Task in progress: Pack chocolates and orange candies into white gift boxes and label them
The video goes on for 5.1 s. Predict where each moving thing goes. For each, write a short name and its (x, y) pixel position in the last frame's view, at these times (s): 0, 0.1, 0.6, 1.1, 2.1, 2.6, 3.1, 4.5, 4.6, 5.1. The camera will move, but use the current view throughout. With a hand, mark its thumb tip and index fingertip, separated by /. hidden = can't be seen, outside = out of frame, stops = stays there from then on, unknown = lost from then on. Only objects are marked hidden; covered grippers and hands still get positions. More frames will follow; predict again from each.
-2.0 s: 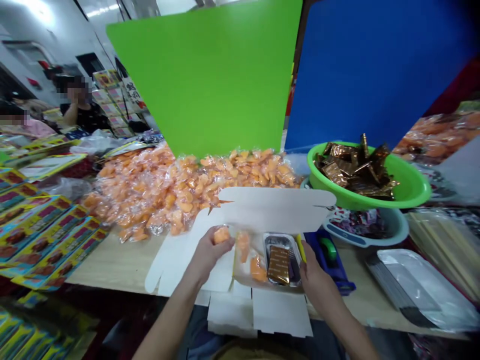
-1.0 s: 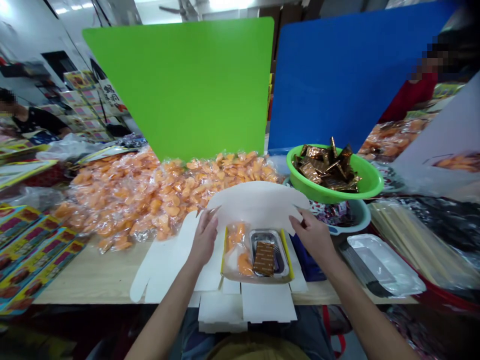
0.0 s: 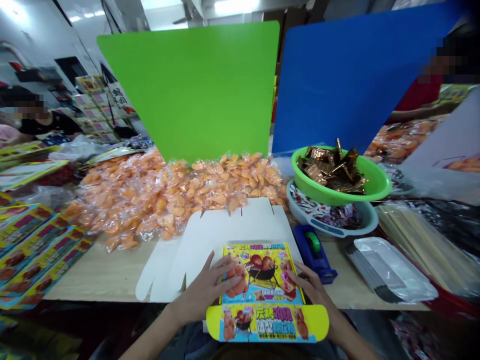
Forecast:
yellow printed gift box with white interior: (263, 277) (261, 277) (250, 259) (247, 254) (252, 259) (252, 259) (248, 257) (253, 232) stops
left hand: (227, 307)/(240, 278) (225, 304)/(241, 284) (222, 273)/(222, 251) (225, 266)/(217, 252) (207, 240)/(203, 260) (208, 257)/(214, 259) (217, 255)/(216, 253) (248, 243)/(259, 234) (245, 238)/(257, 230) (246, 237)/(257, 228)
right hand: (294, 305)/(288, 272) (295, 308)/(285, 280) (283, 242)/(280, 246) (285, 227)/(269, 229) (279, 259)/(276, 237) (278, 260)/(277, 239) (274, 243)/(277, 240) (271, 210)/(265, 205) (289, 218)/(283, 212) (323, 257)/(324, 266)

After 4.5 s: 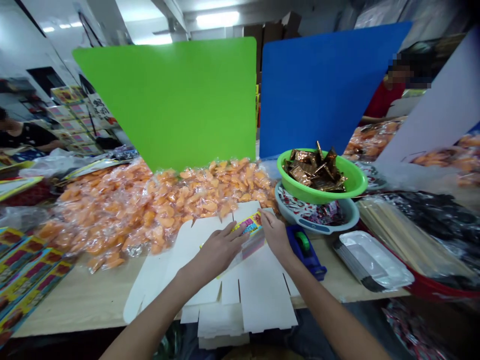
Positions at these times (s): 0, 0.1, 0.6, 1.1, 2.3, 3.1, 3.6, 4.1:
left hand: (240, 250)/(250, 240) (237, 245)/(248, 236) (237, 244)/(248, 234) (238, 242)/(247, 233) (243, 238)/(247, 233) (240, 241)/(247, 231) (240, 243)/(239, 239) (230, 254)/(228, 251)
right hand: (260, 214)/(254, 210) (278, 221)/(272, 216) (313, 256)/(315, 265) (323, 275)/(319, 280) (251, 215)/(264, 218) (311, 259)/(314, 264) (323, 276)/(321, 281) (279, 259)/(281, 245)

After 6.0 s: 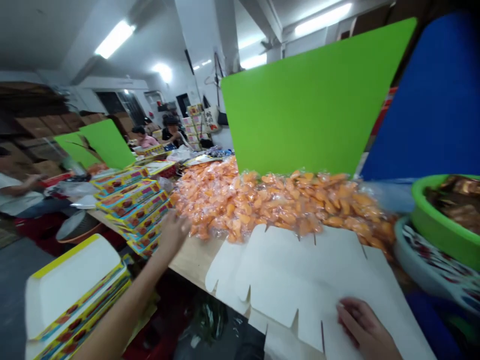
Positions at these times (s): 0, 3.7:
second yellow printed gift box with white interior: (319, 290) (350, 351)
left hand: (192, 226)/(191, 220) (323, 267)/(328, 274)
right hand: (338, 305)/(341, 306) (359, 292)/(353, 292)

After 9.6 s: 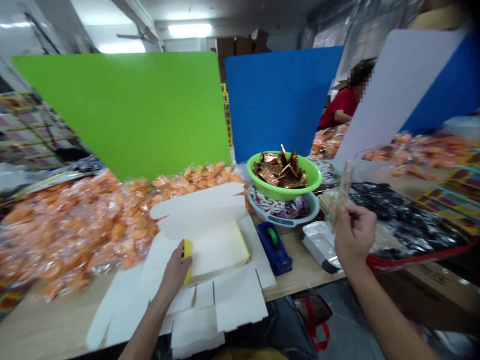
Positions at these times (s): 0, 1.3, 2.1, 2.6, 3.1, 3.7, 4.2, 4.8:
wrapped wooden skewers: (343, 195) (208, 248) (209, 251) (212, 249) stops
foil tray: (323, 241) (323, 241) (323, 241) (323, 241) (330, 241) (333, 234) (296, 245) (289, 248)
left hand: (186, 257)/(182, 242) (189, 246)/(188, 244) (186, 268)/(189, 247) (185, 259)/(187, 241) unknown
right hand: (339, 212)/(341, 210) (222, 262)/(218, 260) (221, 260)/(218, 260) (245, 244)/(247, 244) (314, 244)/(318, 248) (329, 239)/(329, 244) (296, 228)/(294, 232) (294, 207)/(293, 214)

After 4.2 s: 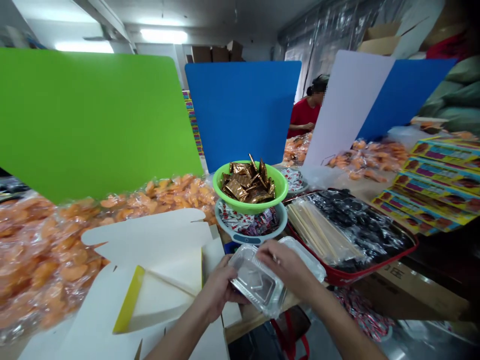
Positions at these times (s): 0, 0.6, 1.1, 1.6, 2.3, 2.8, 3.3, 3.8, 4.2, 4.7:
second yellow printed gift box with white interior: (163, 291) (163, 291) (163, 291) (163, 291) (163, 291) (163, 291) (163, 291) (163, 291) (176, 289) (195, 285)
foil tray: (257, 277) (252, 276) (250, 275) (254, 271) (260, 269) (238, 280) (180, 284) (182, 281) (181, 293) (181, 293)
small purple sachet: hidden (261, 228) (243, 271) (246, 264) (250, 260) (225, 275) hidden hidden hidden hidden
small red and white sachet: hidden hidden (234, 222) (262, 278) (262, 273) (242, 287) (185, 296) hidden hidden hidden
black item in clear wrapper: hidden hidden hidden hidden (321, 205) (232, 280) (181, 282) hidden hidden hidden
gold chocolate packet: hidden hidden hidden hidden hidden hidden (268, 184) (182, 281) (181, 293) (181, 293)
left hand: (241, 275)/(244, 260) (234, 271)/(239, 259) (235, 270)/(240, 258) (239, 264)/(243, 254) (244, 262)/(248, 253) (223, 255)/(226, 261) (176, 250)/(175, 269) (164, 266)/(178, 269) (145, 278)/(152, 266) (34, 321)/(30, 303)
right hand: (257, 254)/(256, 258) (259, 226)/(258, 233) (238, 222)/(236, 225) unknown

